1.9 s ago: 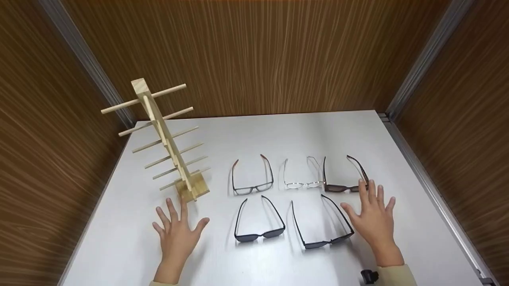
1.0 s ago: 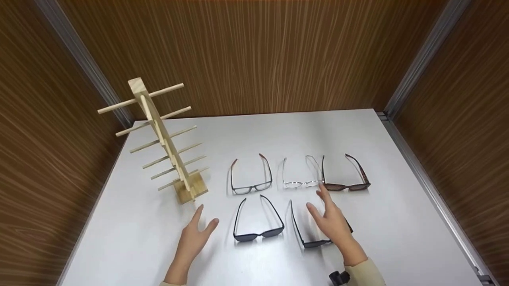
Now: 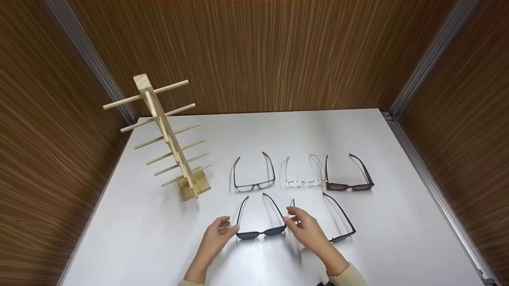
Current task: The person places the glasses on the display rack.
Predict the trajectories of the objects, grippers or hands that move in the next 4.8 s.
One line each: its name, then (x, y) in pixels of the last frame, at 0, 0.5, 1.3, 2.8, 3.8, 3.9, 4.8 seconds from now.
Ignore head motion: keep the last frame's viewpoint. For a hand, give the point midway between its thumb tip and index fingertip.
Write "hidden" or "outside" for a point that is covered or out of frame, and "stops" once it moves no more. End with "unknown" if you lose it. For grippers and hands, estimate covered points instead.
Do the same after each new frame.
black sunglasses with rounded lenses: (262, 233) (262, 232) (257, 231) (230, 224) (211, 218) (210, 217) (198, 204)
left hand: (238, 219) (245, 224) (241, 226) (211, 222) (190, 217) (188, 217) (178, 205)
right hand: (289, 210) (286, 215) (280, 215) (252, 204) (233, 197) (232, 197) (219, 184)

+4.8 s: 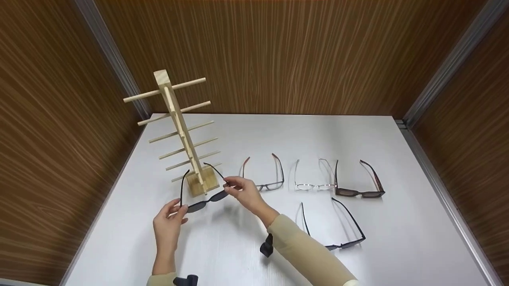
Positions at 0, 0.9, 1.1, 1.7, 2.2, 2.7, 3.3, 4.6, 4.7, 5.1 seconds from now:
black sunglasses with rounded lenses: (208, 201) (204, 189) stops
left hand: (188, 200) (186, 188) (185, 188) (187, 188) (184, 192) (183, 199) (190, 207) (221, 210) (225, 210) (239, 212)
right hand: (229, 182) (224, 172) (224, 173) (224, 176) (227, 176) (236, 178) (244, 182) (267, 197) (269, 197) (285, 196)

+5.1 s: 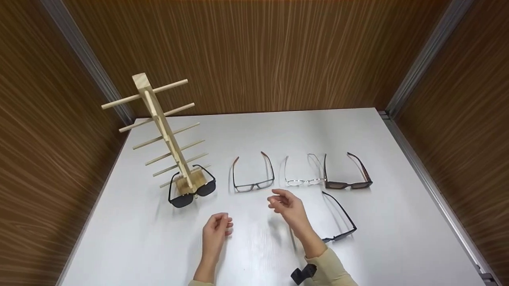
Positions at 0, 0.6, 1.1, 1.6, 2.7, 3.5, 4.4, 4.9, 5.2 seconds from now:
black sunglasses with squarish frame: (332, 238) (332, 238) (332, 238) (332, 238) (332, 238) (331, 238) (326, 236) (320, 229) (316, 227)
left hand: (231, 213) (250, 211) (261, 210) (275, 210) (299, 222) (309, 233) (309, 231) (302, 222) (298, 219)
right hand: (276, 194) (301, 194) (323, 194) (350, 192) (364, 214) (354, 219) (351, 221) (345, 218) (342, 216)

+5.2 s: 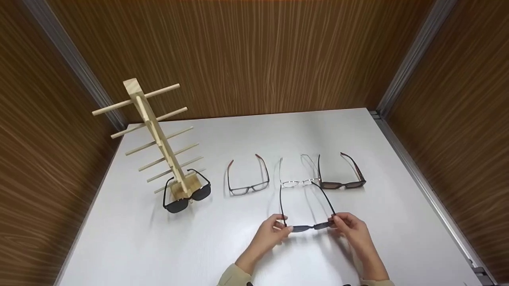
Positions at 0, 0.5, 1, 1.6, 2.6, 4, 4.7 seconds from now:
black sunglasses with squarish frame: (312, 227) (303, 225) (294, 223) (279, 217) (257, 212) (228, 209) (209, 208)
left hand: (294, 220) (285, 218) (275, 216) (261, 211) (238, 208) (207, 210) (187, 210)
right hand: (337, 215) (330, 212) (321, 211) (306, 205) (283, 197) (254, 190) (236, 187)

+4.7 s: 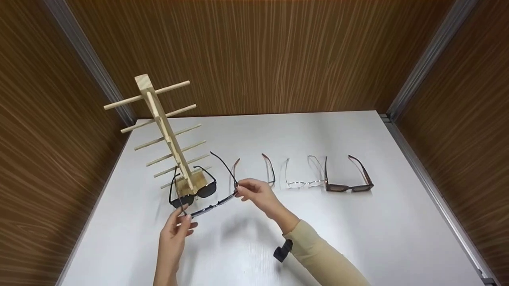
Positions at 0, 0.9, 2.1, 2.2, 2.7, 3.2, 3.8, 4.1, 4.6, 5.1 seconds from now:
black sunglasses with squarish frame: (214, 206) (196, 192) (191, 185) stops
left hand: (193, 206) (174, 193) (168, 188) (168, 188) (168, 189) (167, 194) (176, 202) (187, 205) (202, 211) (214, 212)
right hand: (242, 186) (224, 171) (215, 167) (215, 168) (217, 170) (226, 173) (235, 180) (240, 185) (248, 191) (254, 198)

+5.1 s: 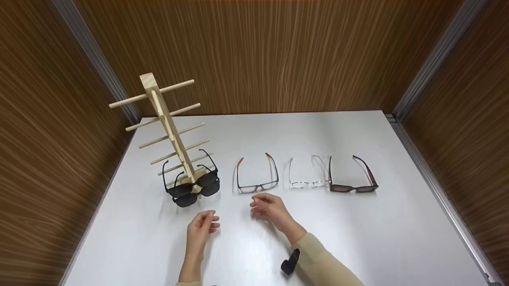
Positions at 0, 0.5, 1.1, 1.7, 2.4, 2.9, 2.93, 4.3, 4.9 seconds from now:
left hand: (217, 211) (226, 209) (235, 205) (240, 199) (242, 188) (243, 184) stops
right hand: (257, 197) (266, 199) (280, 193) (286, 189) (285, 182) (282, 178) stops

